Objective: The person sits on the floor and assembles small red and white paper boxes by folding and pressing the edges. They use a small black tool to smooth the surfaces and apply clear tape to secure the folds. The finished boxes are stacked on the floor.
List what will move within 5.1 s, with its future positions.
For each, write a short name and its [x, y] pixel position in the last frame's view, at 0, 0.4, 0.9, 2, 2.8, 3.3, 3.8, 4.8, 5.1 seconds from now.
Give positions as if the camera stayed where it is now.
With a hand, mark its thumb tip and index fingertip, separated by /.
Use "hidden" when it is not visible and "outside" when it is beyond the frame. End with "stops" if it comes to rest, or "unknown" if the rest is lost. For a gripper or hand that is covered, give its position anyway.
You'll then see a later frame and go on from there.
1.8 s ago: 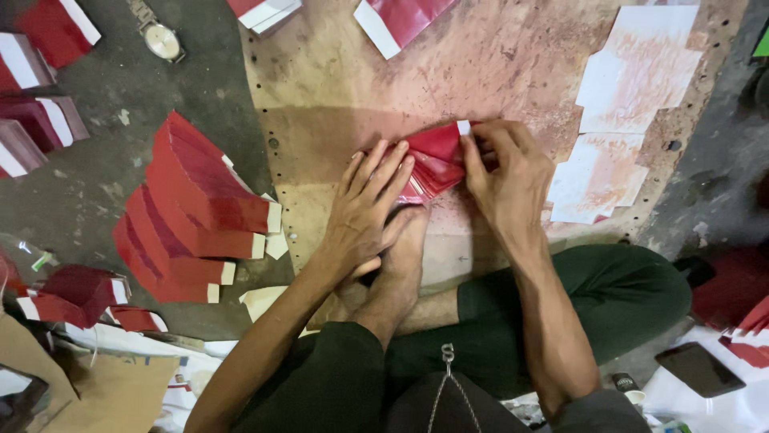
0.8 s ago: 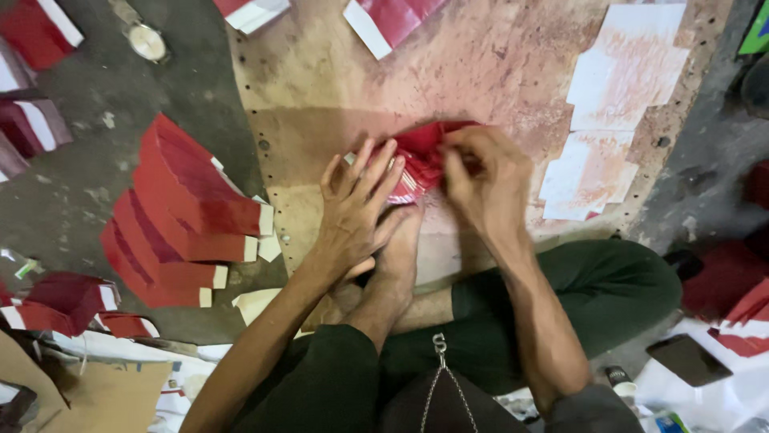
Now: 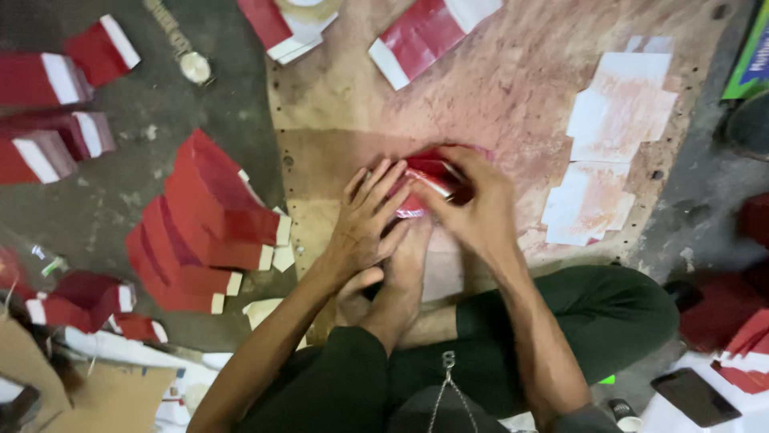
stack of folded red paper box blanks: [430, 180] [421, 180] [424, 176] [414, 172] [418, 173] [410, 170] [414, 173] [400, 168] [399, 171]
left hand: [409, 228]/[410, 183] [406, 225]/[408, 183] [401, 226]/[402, 181] [406, 221]/[402, 174] [406, 220]/[400, 172] [405, 218]/[394, 169] [405, 219]/[392, 173] [400, 209]/[391, 168] [400, 207]/[392, 168]
right hand: [436, 182]/[451, 160] [451, 165]/[462, 154] [441, 169]/[452, 150] [422, 174]/[440, 146] [423, 173]/[438, 148] [430, 165]/[439, 143] [433, 165]/[442, 144] [421, 159]/[434, 135] [426, 154]/[431, 135]

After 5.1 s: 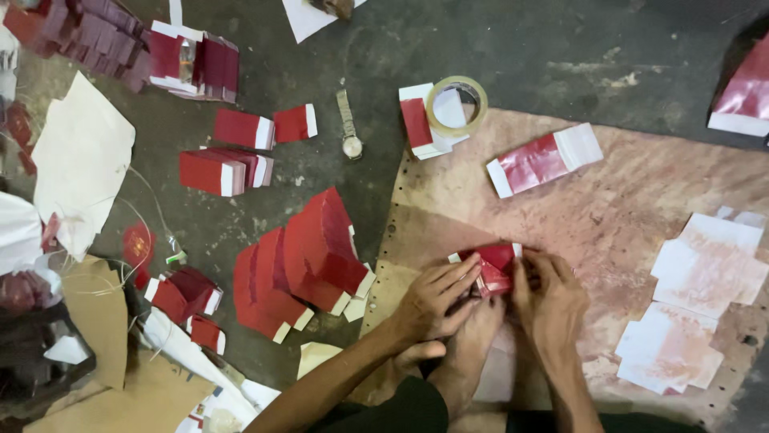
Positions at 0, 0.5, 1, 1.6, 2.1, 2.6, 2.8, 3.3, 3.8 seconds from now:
stack of folded red paper box blanks: [491, 267] [511, 268] [497, 256] [514, 256] [518, 262] [539, 256] [543, 271] [535, 284] [535, 284]
flat red and white box blanks: [543, 160] [543, 160] [543, 160] [543, 160] [543, 160] [543, 160] [543, 160] [533, 158] [543, 270]
left hand: [473, 300]/[477, 264] [472, 302]/[476, 255] [471, 299]/[472, 258] [473, 295]/[476, 258] [486, 288]/[496, 253] [526, 317]/[549, 266] [534, 303]/[554, 266] [517, 165]/[513, 131] [518, 263]/[523, 223]
right hand: [510, 260]/[517, 246] [481, 279]/[509, 249] [501, 264]/[516, 245] [498, 266]/[512, 249] [500, 281]/[509, 258] [560, 281]/[569, 263] [574, 278]/[586, 262] [578, 268]/[603, 252] [544, 280]/[548, 268]

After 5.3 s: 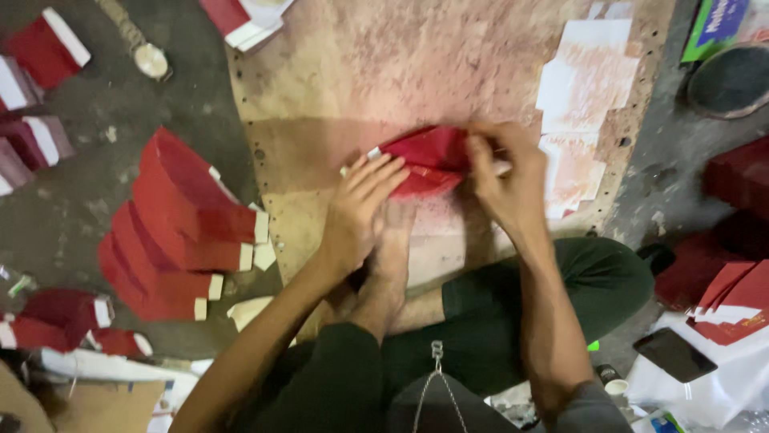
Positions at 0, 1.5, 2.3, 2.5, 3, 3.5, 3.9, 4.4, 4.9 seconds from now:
stack of folded red paper box blanks: [427, 160] [413, 159] [415, 165] [415, 165] [408, 159] stops
left hand: [379, 200]/[403, 166] [394, 213]/[400, 173] [391, 213]/[396, 173] [390, 210]/[396, 171] [390, 214]/[391, 171] [388, 213]/[390, 171] [387, 211]/[384, 164] stops
right hand: [476, 144]/[477, 129] [434, 161]/[449, 142] [431, 159]/[441, 143] [432, 158]/[440, 140] [422, 162]/[434, 145] [423, 164]/[433, 141] [418, 158]/[427, 140] [412, 163]/[425, 136] [408, 160]/[419, 135]

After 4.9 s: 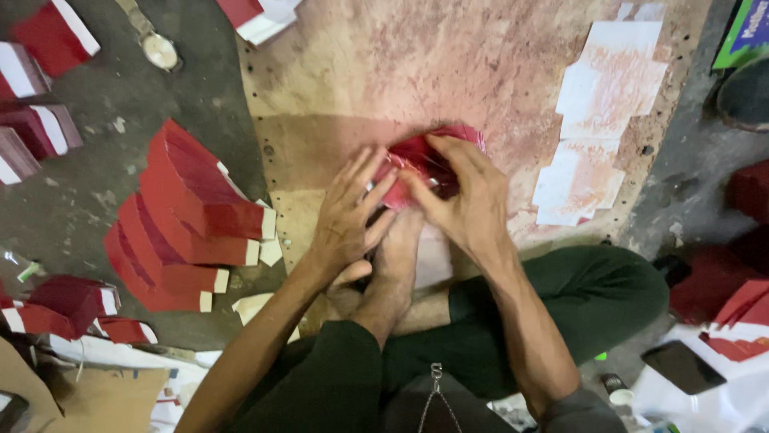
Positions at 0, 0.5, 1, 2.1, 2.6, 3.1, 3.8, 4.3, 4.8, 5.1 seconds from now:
stack of folded red paper box blanks: [423, 161] [422, 160] [418, 161] [425, 150] [427, 148] [428, 150] [429, 149] [430, 150] [426, 139] [432, 149]
left hand: [395, 212]/[394, 167] [395, 211]/[390, 163] [396, 210]/[387, 163] [394, 210]/[381, 164] [388, 207]/[379, 164] [386, 208]/[379, 169] [386, 208]/[377, 167] [375, 188]/[366, 156] [415, 144]/[401, 121] [417, 161]/[394, 115]
right hand: [421, 166]/[435, 140] [423, 165]/[432, 142] [420, 163]/[429, 140] [413, 163]/[417, 141] [405, 163]/[415, 139] [397, 167]/[416, 125] [398, 160]/[410, 129] [402, 161]/[409, 134] [431, 164]/[456, 140] [468, 145]/[485, 135]

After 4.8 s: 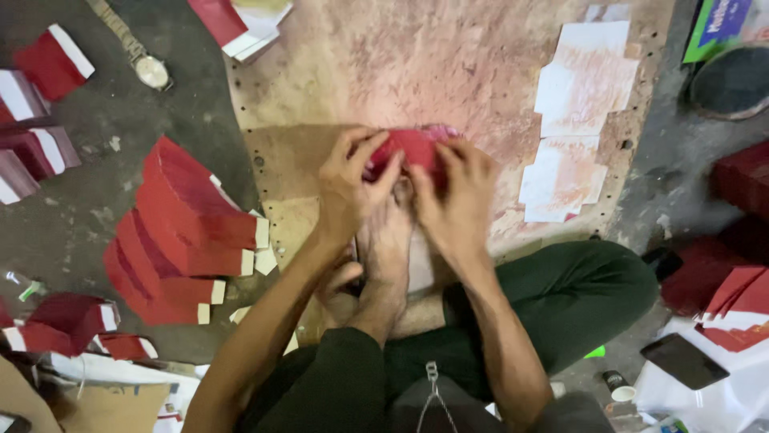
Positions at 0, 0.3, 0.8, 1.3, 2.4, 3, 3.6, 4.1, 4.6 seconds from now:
stack of folded red paper box blanks: [411, 152] [418, 161] [408, 164] [412, 163] [396, 176] [389, 167] [412, 148] [404, 173] [416, 170]
left hand: [401, 157]/[386, 136] [403, 172]/[379, 131] [376, 157]/[368, 136] [394, 179]/[375, 132] [414, 194]/[420, 171] [400, 179]/[396, 110] [407, 163]/[394, 129] [396, 153]/[398, 133] [400, 179]/[403, 142]
right hand: [417, 175]/[439, 151] [452, 156]/[468, 145] [428, 177]/[458, 150] [441, 166]/[466, 138] [452, 162]/[450, 143] [374, 205]/[410, 117] [405, 219]/[456, 126] [413, 171]/[449, 111] [427, 168]/[447, 120]

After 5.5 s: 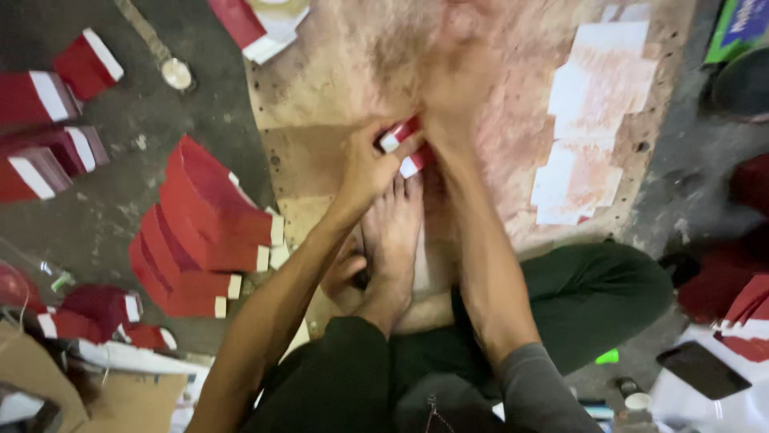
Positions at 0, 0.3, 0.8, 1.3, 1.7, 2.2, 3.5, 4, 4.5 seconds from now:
stack of folded red paper box blanks: [407, 143] [409, 134] [394, 178] [355, 166] [343, 170] [276, 164] [176, 157] hidden hidden
left hand: [413, 146]/[402, 130] [404, 150]/[389, 136] [402, 178]/[405, 152] [376, 173]/[384, 155] [365, 174]/[374, 156] [284, 188]/[288, 173] [262, 156]/[244, 131] outside outside
right hand: [482, 37]/[454, 38] [495, 74]/[495, 64] [423, 166]/[435, 130] [393, 150]/[394, 120] [395, 142]/[392, 111] [302, 183]/[304, 146] outside/[588, 9] unknown

